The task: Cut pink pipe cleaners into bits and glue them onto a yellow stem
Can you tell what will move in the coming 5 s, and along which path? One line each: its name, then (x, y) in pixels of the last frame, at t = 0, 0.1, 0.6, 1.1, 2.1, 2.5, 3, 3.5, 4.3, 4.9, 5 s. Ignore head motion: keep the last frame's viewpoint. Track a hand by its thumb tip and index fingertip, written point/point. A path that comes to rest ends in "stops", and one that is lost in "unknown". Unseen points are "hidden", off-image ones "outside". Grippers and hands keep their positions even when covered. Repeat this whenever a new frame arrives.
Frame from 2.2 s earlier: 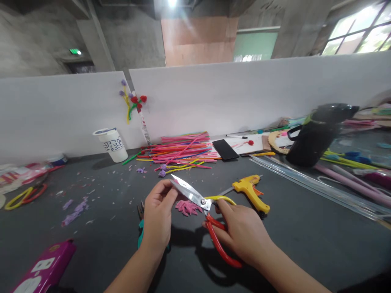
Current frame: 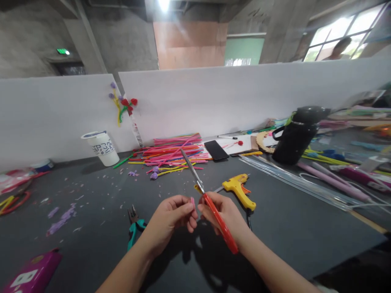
scissors with red and yellow handles: (205, 196) (207, 193) (205, 196) (202, 202) (202, 212) (202, 212) (202, 211) (211, 201) (205, 199) (203, 212) (203, 212)
short pink pipe cleaner piece: (192, 202) (196, 207) (198, 212) (180, 193) (170, 187) (171, 187) (170, 186) (185, 196) (195, 209) (173, 188) (173, 188)
left hand: (195, 203)/(196, 210) (198, 207)/(199, 215) (203, 213)/(199, 216) (185, 197)/(184, 197) (175, 192)/(177, 193) (175, 190)/(177, 191) (175, 191)/(176, 192) (188, 198)/(188, 201) (197, 211)/(198, 214) (177, 192)/(177, 193) (177, 192)/(178, 193)
right hand: (195, 205)/(202, 210) (195, 205)/(200, 208) (202, 209)/(203, 210) (194, 210)/(202, 211) (198, 222)/(210, 217) (199, 219)/(211, 218) (199, 219)/(213, 218) (203, 208)/(211, 213) (198, 209)/(203, 212) (199, 224)/(209, 216) (200, 223)/(209, 216)

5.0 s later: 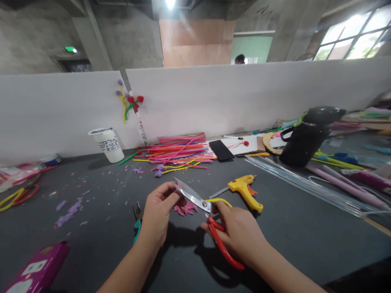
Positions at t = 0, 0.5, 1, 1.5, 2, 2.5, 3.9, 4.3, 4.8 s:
scissors with red and yellow handles: (208, 212) (209, 212) (209, 213) (209, 211) (209, 212) (208, 211) (212, 202) (211, 199) (216, 196)
short pink pipe cleaner piece: (179, 186) (178, 186) (177, 186) (176, 185) (177, 186) (176, 186) (204, 216) (204, 211) (199, 200)
left hand: (183, 190)/(184, 191) (184, 190)/(185, 191) (182, 191)/(184, 191) (182, 190)/(184, 190) (183, 190)/(183, 191) (183, 190)/(183, 190) (205, 219)/(205, 218) (201, 214)/(206, 217) (200, 203)/(200, 207)
right hand: (205, 222)/(214, 216) (206, 220)/(216, 218) (205, 221)/(217, 221) (204, 220)/(220, 219) (203, 220)/(218, 220) (202, 220)/(216, 220) (206, 214)/(208, 214) (209, 211)/(209, 210) (206, 205)/(209, 206)

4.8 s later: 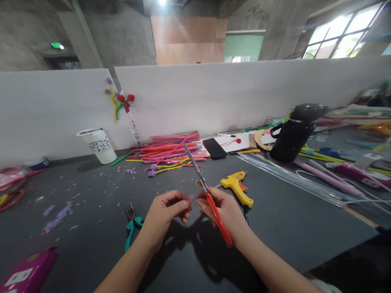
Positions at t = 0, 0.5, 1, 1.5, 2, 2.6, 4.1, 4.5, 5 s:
scissors with red and yellow handles: (207, 194) (204, 196) (201, 207) (196, 207) (195, 207) (195, 207) (207, 194) (207, 193) (211, 191)
short pink pipe cleaner piece: (191, 199) (197, 208) (169, 186) (166, 185) (166, 185) (165, 184) (196, 212) (195, 210) (198, 211)
left hand: (191, 201)/(191, 205) (196, 212)/(197, 211) (172, 187)/(171, 188) (169, 188)/(169, 188) (169, 188)/(169, 188) (169, 186)/(168, 185) (195, 215)/(194, 220) (197, 205)/(198, 217) (199, 211)/(200, 217)
right hand: (198, 203)/(201, 204) (197, 205)/(199, 206) (194, 214)/(204, 210) (192, 213)/(204, 210) (190, 214)/(203, 211) (190, 213)/(203, 213) (196, 207)/(199, 209) (195, 208)/(197, 209) (199, 202)/(200, 206)

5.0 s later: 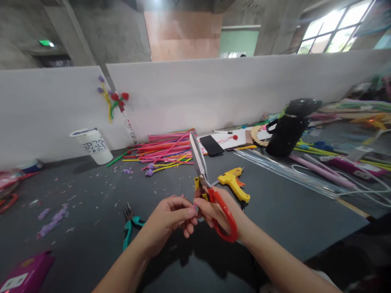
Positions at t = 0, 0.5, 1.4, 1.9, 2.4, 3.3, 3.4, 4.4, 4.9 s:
scissors with red and yellow handles: (208, 188) (205, 189) (198, 207) (195, 207) (194, 207) (193, 207) (193, 207) (205, 190) (204, 189)
short pink pipe cleaner piece: (195, 208) (193, 206) (165, 184) (164, 185) (163, 185) (163, 184) (163, 184) (193, 205) (193, 206)
left hand: (196, 208)/(197, 214) (196, 207)/(193, 211) (168, 186)/(168, 188) (167, 185)/(169, 186) (166, 185)/(167, 185) (164, 185)/(166, 183) (164, 185)/(166, 184) (194, 209)/(192, 212) (194, 209)/(192, 213)
right hand: (196, 199)/(198, 204) (191, 203)/(194, 203) (190, 216)/(200, 210) (187, 215)/(198, 211) (187, 215)/(197, 212) (186, 215)/(199, 213) (187, 214)/(200, 213) (191, 203)/(193, 203) (193, 200)/(197, 204)

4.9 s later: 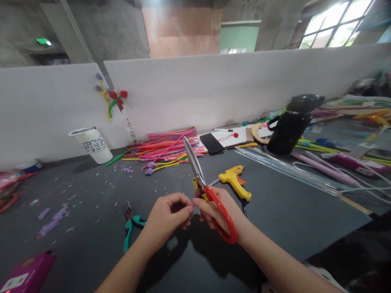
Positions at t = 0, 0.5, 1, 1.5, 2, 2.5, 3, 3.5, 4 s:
scissors with red and yellow handles: (204, 188) (206, 187) (198, 182) (209, 176) (202, 184) (189, 178) (189, 175) (187, 176) (186, 177)
short pink pipe cleaner piece: (193, 205) (194, 202) (185, 196) hidden hidden hidden hidden hidden hidden
left hand: (194, 207)/(193, 212) (194, 200)/(193, 212) (185, 197)/(185, 206) (155, 184)/(159, 190) (143, 182)/(147, 177) (155, 185)/(158, 178) (152, 179)/(154, 178) (153, 182)/(152, 181) (156, 184)/(156, 186)
right hand: (193, 198)/(197, 203) (195, 194)/(197, 199) (188, 190)/(191, 196) (210, 181)/(215, 180) (212, 192)/(211, 184) (201, 179)/(192, 175) (200, 172)/(194, 169) (195, 174)/(192, 175) (191, 175)/(188, 179)

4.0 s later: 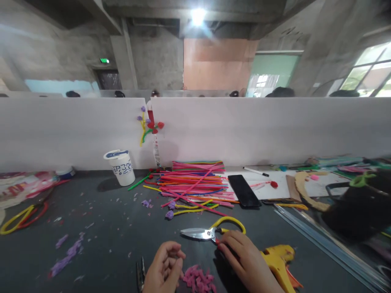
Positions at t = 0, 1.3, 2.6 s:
left hand: (181, 254)/(178, 249) (176, 274)/(173, 283) (175, 240)/(178, 248)
right hand: (221, 243)/(217, 246) (199, 198)/(199, 193) (181, 203)/(183, 203)

